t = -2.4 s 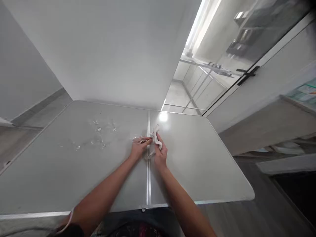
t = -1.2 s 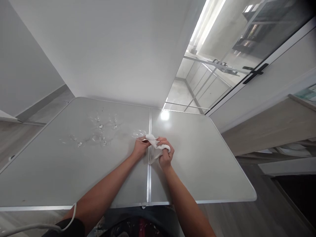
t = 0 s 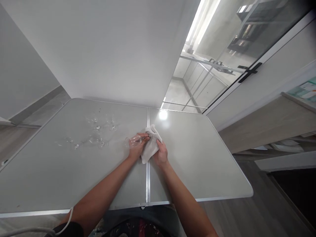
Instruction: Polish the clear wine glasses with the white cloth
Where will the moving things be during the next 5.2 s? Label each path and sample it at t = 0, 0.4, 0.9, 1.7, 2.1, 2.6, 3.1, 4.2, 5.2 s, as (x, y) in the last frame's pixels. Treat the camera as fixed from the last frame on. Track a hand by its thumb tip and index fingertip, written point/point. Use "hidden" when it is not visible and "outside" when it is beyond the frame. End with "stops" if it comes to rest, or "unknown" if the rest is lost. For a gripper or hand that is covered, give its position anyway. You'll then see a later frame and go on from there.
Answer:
white cloth: (151, 145) (150, 146) (151, 145) (162, 139) (163, 144) (155, 144) (158, 156) (169, 145) (173, 151)
clear wine glass: (143, 139) (142, 138) (144, 138) (159, 145) (161, 144) (157, 138) (157, 138) (172, 130) (173, 131)
left hand: (149, 137)/(149, 137) (147, 136)/(146, 135) (150, 137)/(149, 137) (157, 148)/(153, 156) (159, 151)/(156, 159) (156, 144)/(152, 151) (153, 142)/(153, 144) (153, 141)/(152, 138) (150, 138)/(152, 142)
right hand: (158, 139)/(154, 135) (156, 140)/(155, 133) (158, 140)/(154, 135) (168, 146)/(161, 142) (162, 143)/(158, 140) (163, 137)/(158, 136) (158, 140)/(159, 139) (169, 131)/(170, 131) (172, 138)/(176, 136)

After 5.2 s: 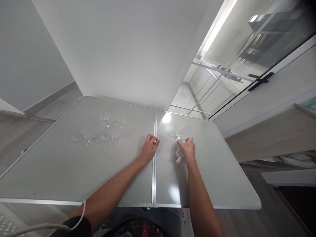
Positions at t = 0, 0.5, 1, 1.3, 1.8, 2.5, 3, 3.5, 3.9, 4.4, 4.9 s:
white cloth: (179, 154) (133, 167) (151, 151) (179, 165) (166, 156) (182, 152) (175, 157) (177, 156) (179, 158) (174, 154) (173, 166)
clear wine glass: (107, 139) (107, 139) (138, 138) (161, 151) (157, 145) (165, 143) (169, 156) (169, 156) (170, 158) (168, 155) (168, 158)
left hand: (158, 140)/(159, 143) (151, 137)/(154, 140) unknown
right hand: (178, 141)/(183, 140) (113, 146)/(114, 131) (146, 133)/(148, 137) (170, 147)/(169, 147) (172, 154)/(172, 142) (189, 153)/(189, 148) (173, 162)/(177, 145) (179, 172)/(169, 156) (170, 166)/(169, 148) (168, 165)/(165, 149) (178, 158)/(173, 149)

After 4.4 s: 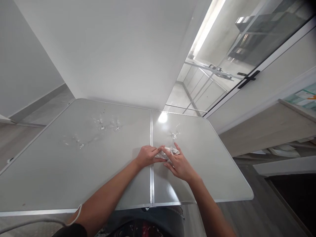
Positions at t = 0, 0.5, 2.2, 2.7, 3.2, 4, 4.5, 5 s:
white cloth: (170, 153) (170, 165) (168, 158) (166, 154) (164, 151) (163, 147) (166, 144) (165, 149)
clear wine glass: (164, 154) (165, 157) (164, 158) (166, 155) (159, 148) (159, 145) stops
left hand: (165, 160)/(164, 148) (166, 165)/(167, 151) (166, 165)/(162, 164) (169, 164)/(168, 154) (162, 156)/(160, 145) (162, 152)/(158, 142) (162, 151)/(160, 139) (161, 150)/(162, 146)
right hand: (165, 164)/(161, 148) (175, 157)/(169, 148) (164, 182)/(157, 157) unknown

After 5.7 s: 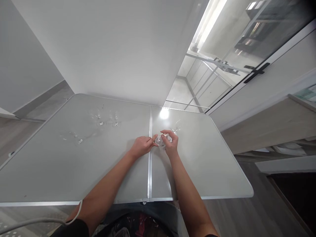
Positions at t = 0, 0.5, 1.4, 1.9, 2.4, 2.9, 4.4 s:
white cloth: (162, 140) (164, 134) (158, 137) (156, 137) (156, 135) (158, 140) (148, 153)
clear wine glass: (159, 140) (156, 132) (153, 133) (157, 141) (153, 138) (156, 140) (147, 136)
left hand: (156, 143)/(157, 137) (154, 138)/(152, 132) (151, 133)/(151, 138) (156, 145)/(154, 144) (150, 135)/(149, 140) (155, 145)/(154, 141) (146, 134)/(147, 126)
right hand: (162, 135)/(161, 133) (173, 131)/(171, 124) (165, 133)/(162, 134) (165, 135)/(156, 137) (155, 139)/(151, 131) (163, 135)/(157, 133) (149, 143)/(148, 145)

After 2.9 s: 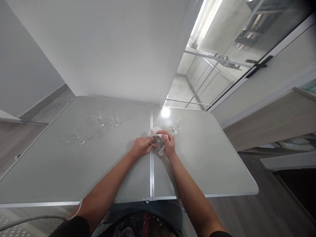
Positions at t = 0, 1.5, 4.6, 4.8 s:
white cloth: (159, 140) (149, 153) (153, 152) (156, 140)
clear wine glass: (157, 140) (147, 136) (144, 137) (144, 136)
left hand: (156, 144)/(155, 141) (147, 133)/(147, 126) (145, 140)/(149, 131) (145, 139)/(144, 131)
right hand: (163, 134)/(157, 132) (149, 143)/(148, 144) (149, 141)/(147, 141) (156, 138)/(155, 138)

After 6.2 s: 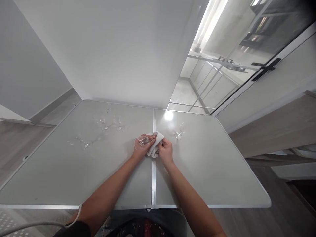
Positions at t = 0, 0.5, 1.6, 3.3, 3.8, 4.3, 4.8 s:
white cloth: (155, 145) (154, 146) (156, 152) (177, 161) (141, 133) (134, 142) (166, 156)
clear wine glass: (147, 141) (144, 138) (157, 137) (192, 135) stops
clear wine glass: (119, 124) (119, 124) (119, 124) (119, 124) (119, 124) (123, 126) (154, 141)
left hand: (155, 140)/(152, 139) (150, 135)/(148, 136) (155, 143)/(156, 132) (151, 135)/(151, 138) unknown
right hand: (156, 142)/(154, 138) (157, 145)/(154, 145) (155, 142)/(154, 146) (182, 145)/(182, 145) (117, 127)/(117, 116) (124, 124)/(127, 126) (159, 138)/(158, 136)

